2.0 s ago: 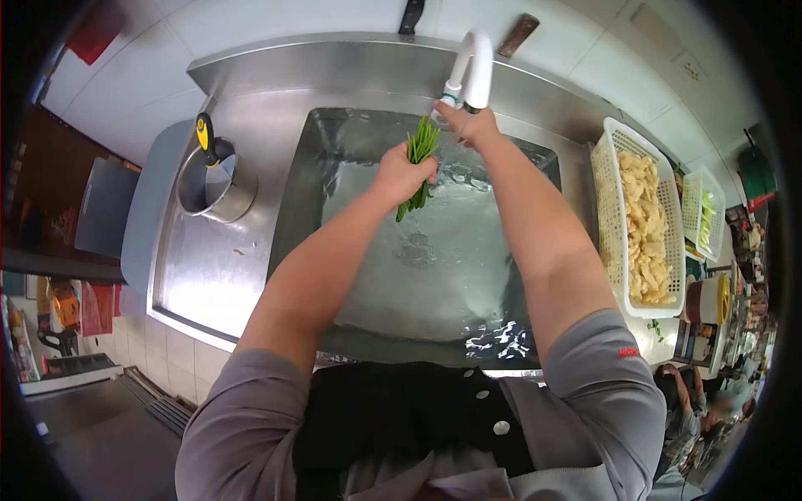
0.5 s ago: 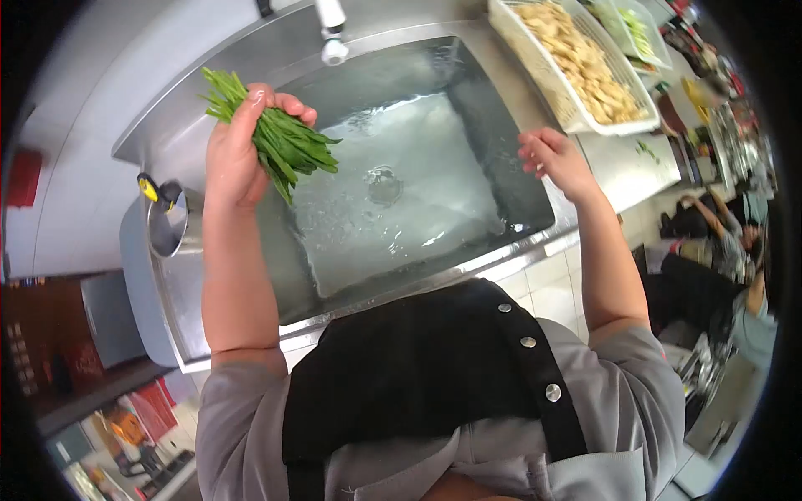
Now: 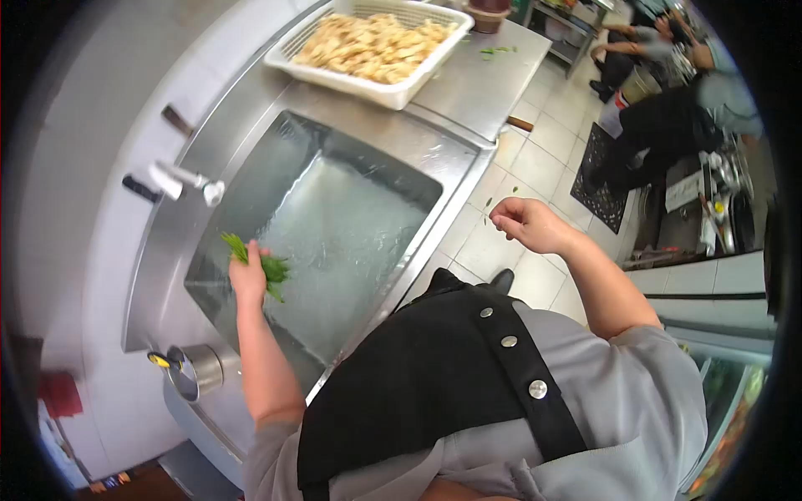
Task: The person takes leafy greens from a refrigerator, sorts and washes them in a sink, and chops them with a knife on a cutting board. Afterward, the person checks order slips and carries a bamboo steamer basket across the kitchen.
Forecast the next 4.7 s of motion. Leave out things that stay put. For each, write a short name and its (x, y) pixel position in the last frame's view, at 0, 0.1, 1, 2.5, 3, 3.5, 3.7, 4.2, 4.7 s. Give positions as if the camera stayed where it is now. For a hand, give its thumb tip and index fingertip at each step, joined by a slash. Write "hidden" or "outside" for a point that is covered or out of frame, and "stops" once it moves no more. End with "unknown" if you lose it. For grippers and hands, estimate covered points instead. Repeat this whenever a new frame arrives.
bunch of leafy greens: (257, 266) (265, 255) (349, 78) (461, 164) (419, 90) (535, 2) outside outside outside
small green leaf scraps: (496, 51) (496, 51) (496, 51) (473, 60) (486, 61) (578, 68) (592, 78) (576, 22) outside
left hand: (253, 243)/(255, 249) (253, 229)/(258, 235) (331, 50)/(332, 60) (440, 140)/(425, 152) (392, 62)/(388, 73) outside outside outside outside
right hand: (497, 222)/(496, 224) (524, 214)/(522, 216) (533, 53)/(531, 54) (478, 52)/(474, 55) (495, 57)/(494, 56) (583, 69)/(584, 70) (597, 78)/(597, 80) (577, 22)/(578, 24) outside

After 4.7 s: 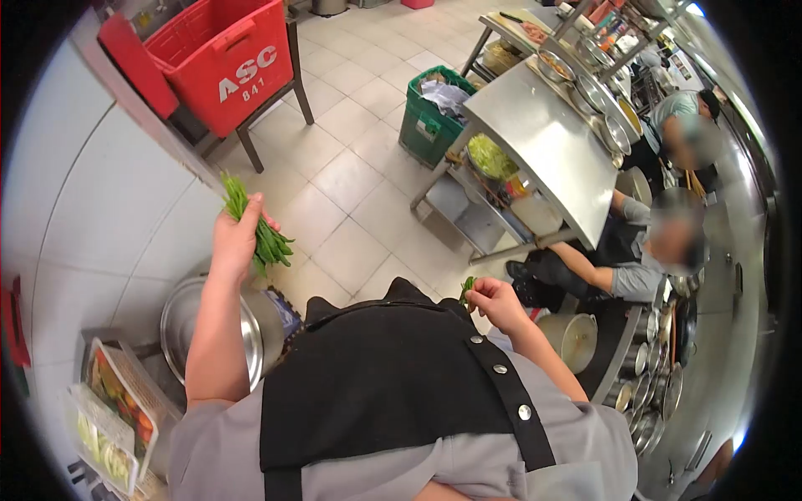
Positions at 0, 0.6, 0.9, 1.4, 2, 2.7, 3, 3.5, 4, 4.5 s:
bunch of leafy greens: (257, 228) (260, 46) (278, 12) outside outside outside outside outside outside hidden
small green leaf scraps: (467, 288) (486, 30) hidden hidden hidden hidden hidden hidden hidden hidden
left hand: (258, 193)/(262, 204) (261, 29)/(261, 36) (279, 4)/(281, 9) outside (335, 8)/(329, 10) outside outside outside outside outside
right hand: (468, 293)/(470, 296) (488, 38)/(489, 39) (474, 39)/(480, 45) (440, 69)/(442, 75) outside (479, 20)/(480, 24) (493, 13)/(494, 17) outside (520, 6)/(520, 10) outside

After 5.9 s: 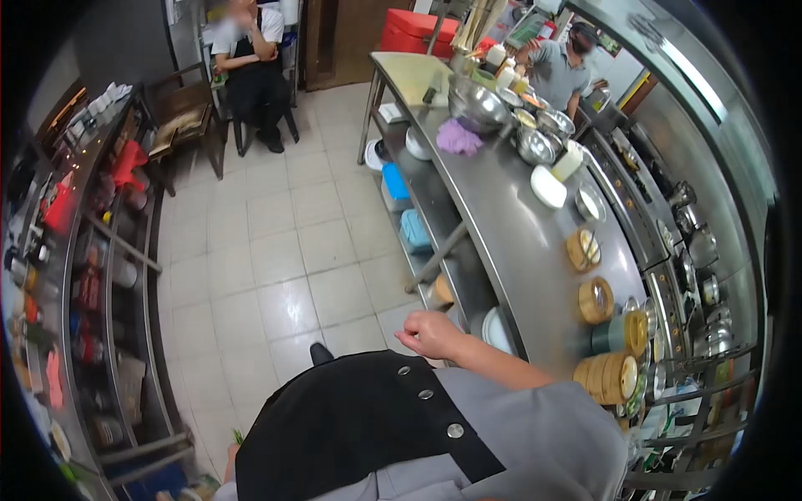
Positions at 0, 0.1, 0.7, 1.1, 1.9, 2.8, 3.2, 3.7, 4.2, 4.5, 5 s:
bunch of leafy greens: (238, 437) (219, 396) (264, 144) (288, 86) (372, 54) (421, 66) (420, 63) (418, 68) (417, 66) stops
black-handled chef's knife: hidden hidden (433, 84) (433, 84) (434, 78) (428, 81) (430, 86) (441, 94) (442, 94) (443, 95) (419, 72)
left hand: (246, 437)/(242, 444) (229, 399)/(223, 405) (275, 136)/(270, 142) (298, 81)/(293, 87) (379, 55)/(376, 58) (413, 65)/(423, 67) (413, 61)/(427, 62) (421, 63)/(423, 66) (424, 60)/(424, 65) stops
right hand: (401, 336)/(410, 334) (392, 296)/(400, 296) (401, 142)/(403, 145) (416, 89)/(417, 89) (414, 79)/(423, 79) (404, 75)/(418, 76) (409, 78)/(419, 81) (423, 86)/(431, 92) (423, 85)/(431, 93) (423, 86)/(429, 93) (399, 64)/(408, 67)

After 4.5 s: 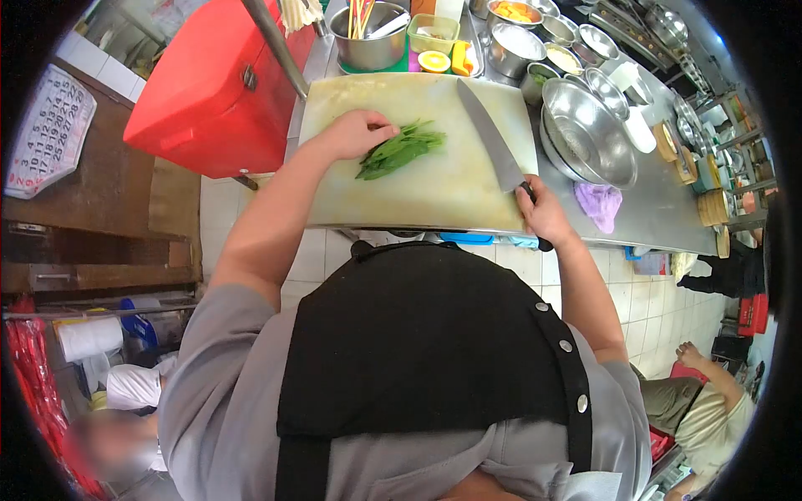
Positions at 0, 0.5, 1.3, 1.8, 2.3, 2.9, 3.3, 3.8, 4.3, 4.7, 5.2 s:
bunch of leafy greens: (400, 149) (394, 149) (400, 146) (401, 143) (403, 142) (405, 145) (409, 142) (407, 146) (400, 155) (422, 147) (420, 147)
black-handled chef's knife: (496, 145) (466, 169) (432, 180) (430, 177) (432, 176) (433, 180) (427, 176) (426, 175) (455, 155) (482, 177) (470, 182)
left hand: (391, 129)/(386, 131) (378, 121)/(378, 128) (392, 163)/(378, 136) (394, 158)/(383, 137) (395, 158)/(386, 139) (393, 151)/(385, 142) (394, 156)/(389, 145) (390, 164)/(385, 153) (404, 124)/(390, 112) (429, 163)/(421, 122) (428, 156)/(427, 136)
right hand: (518, 190)/(520, 182) (498, 232)/(502, 211) (480, 247)/(464, 206) (475, 243)/(460, 203) (479, 244)/(463, 203) (478, 244)/(460, 201) (477, 243)/(458, 202) (475, 238)/(454, 198) (488, 230)/(484, 178) (508, 249)/(508, 203) (506, 247)/(498, 205)

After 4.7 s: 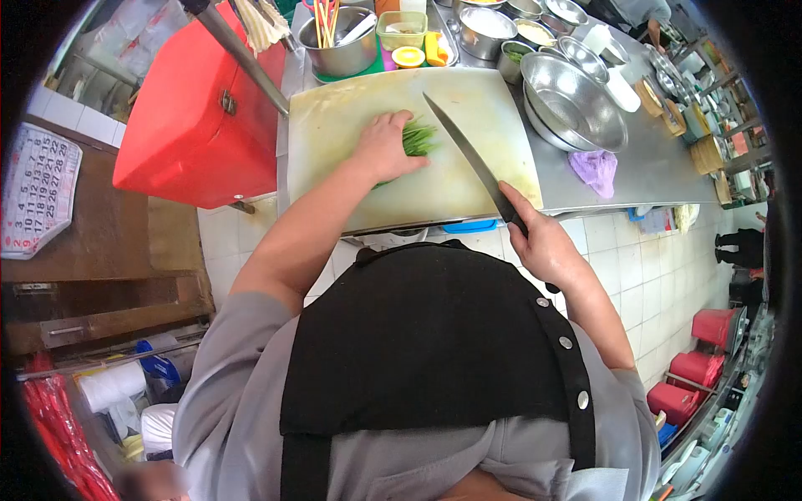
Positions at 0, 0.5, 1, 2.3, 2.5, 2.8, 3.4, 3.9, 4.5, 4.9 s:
bunch of leafy greens: (411, 143) (409, 143) (410, 141) (377, 165) (391, 160) (387, 159) (383, 160) (367, 166) stops
black-handled chef's knife: (476, 163) (466, 169) (449, 158) (481, 116) stops
small steel cup: hidden hidden hidden (556, 56) (556, 56) (556, 55) (573, 46) (508, 9) (377, 102) (376, 102)
left hand: (422, 158)/(406, 118) (419, 151)/(415, 131) (416, 145)/(415, 133) (389, 167)/(377, 141) (400, 185)/(390, 135) (389, 182)/(380, 137) (387, 174)/(378, 138) (364, 137)/(348, 147) (350, 138)/(344, 141) (362, 163)/(351, 139)
right hand: (514, 230)/(506, 184) (512, 228)/(497, 187) (492, 211)/(474, 172) (611, 87)/(607, 86) (603, 68)/(602, 71) (574, 66)/(576, 70) (588, 52)/(588, 57) (527, 6)/(532, 16) (394, 87)/(406, 99) (413, 110)/(422, 116)

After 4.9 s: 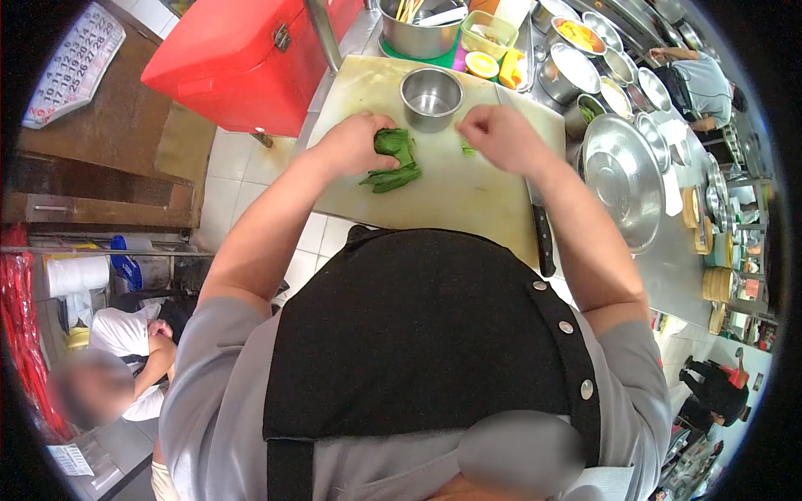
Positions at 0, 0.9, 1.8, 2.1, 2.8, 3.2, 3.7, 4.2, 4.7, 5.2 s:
bunch of leafy greens: (392, 159) (393, 158) (402, 164) (400, 167) (409, 162) (399, 134) (440, 79) (445, 92) (436, 92) (429, 90)
left hand: (391, 156)/(389, 127) (384, 121)/(393, 119) (397, 170)/(393, 146) (392, 165)/(384, 145) (402, 181)/(409, 133) (398, 154)/(402, 127) (424, 90)/(439, 67) (428, 101)/(445, 82) (437, 91)/(445, 72) (411, 65)/(411, 59)
right hand: (465, 127)/(471, 136) (421, 159)/(419, 159) (465, 173)/(464, 169) (476, 195)/(474, 191) (482, 208)/(482, 203) stops

